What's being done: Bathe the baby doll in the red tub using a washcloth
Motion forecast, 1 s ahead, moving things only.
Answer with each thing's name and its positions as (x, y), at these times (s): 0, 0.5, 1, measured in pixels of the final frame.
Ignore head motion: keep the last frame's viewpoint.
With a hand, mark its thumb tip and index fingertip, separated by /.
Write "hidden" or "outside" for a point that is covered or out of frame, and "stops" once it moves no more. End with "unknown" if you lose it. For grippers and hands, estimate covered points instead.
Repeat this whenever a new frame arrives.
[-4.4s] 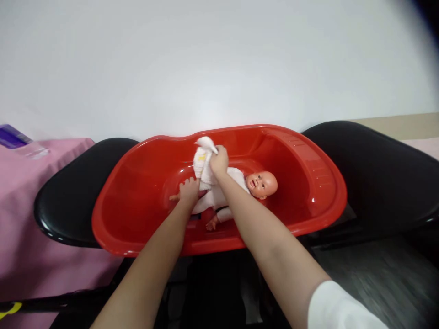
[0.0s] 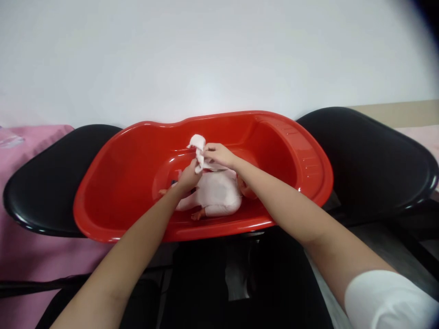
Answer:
white patterned washcloth: (200, 154) (203, 166) (201, 170)
left hand: (205, 171)/(203, 162) (204, 171)/(205, 163) (196, 160)/(198, 154)
right hand: (200, 152)/(205, 156) (205, 172)/(202, 162) (210, 170)/(205, 167)

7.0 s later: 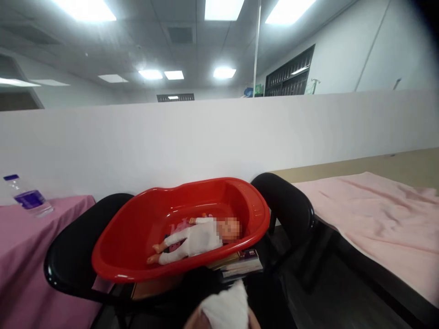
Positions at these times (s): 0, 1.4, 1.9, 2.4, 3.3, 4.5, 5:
white patterned washcloth: (226, 309) (269, 328) outside outside outside hidden hidden
right hand: (239, 310)/(232, 289) (272, 309)/(275, 309) unknown

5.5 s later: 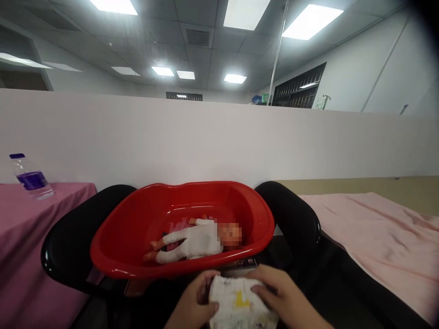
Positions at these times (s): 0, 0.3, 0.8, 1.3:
white patterned washcloth: (240, 304) (224, 243) (209, 262) (210, 265)
left hand: (225, 311)/(224, 281) (196, 222)/(194, 227) (169, 315)/(184, 313) unknown
right hand: (252, 285)/(242, 280) (251, 209)/(241, 203) (240, 314)/(230, 297) (224, 266)/(217, 253)

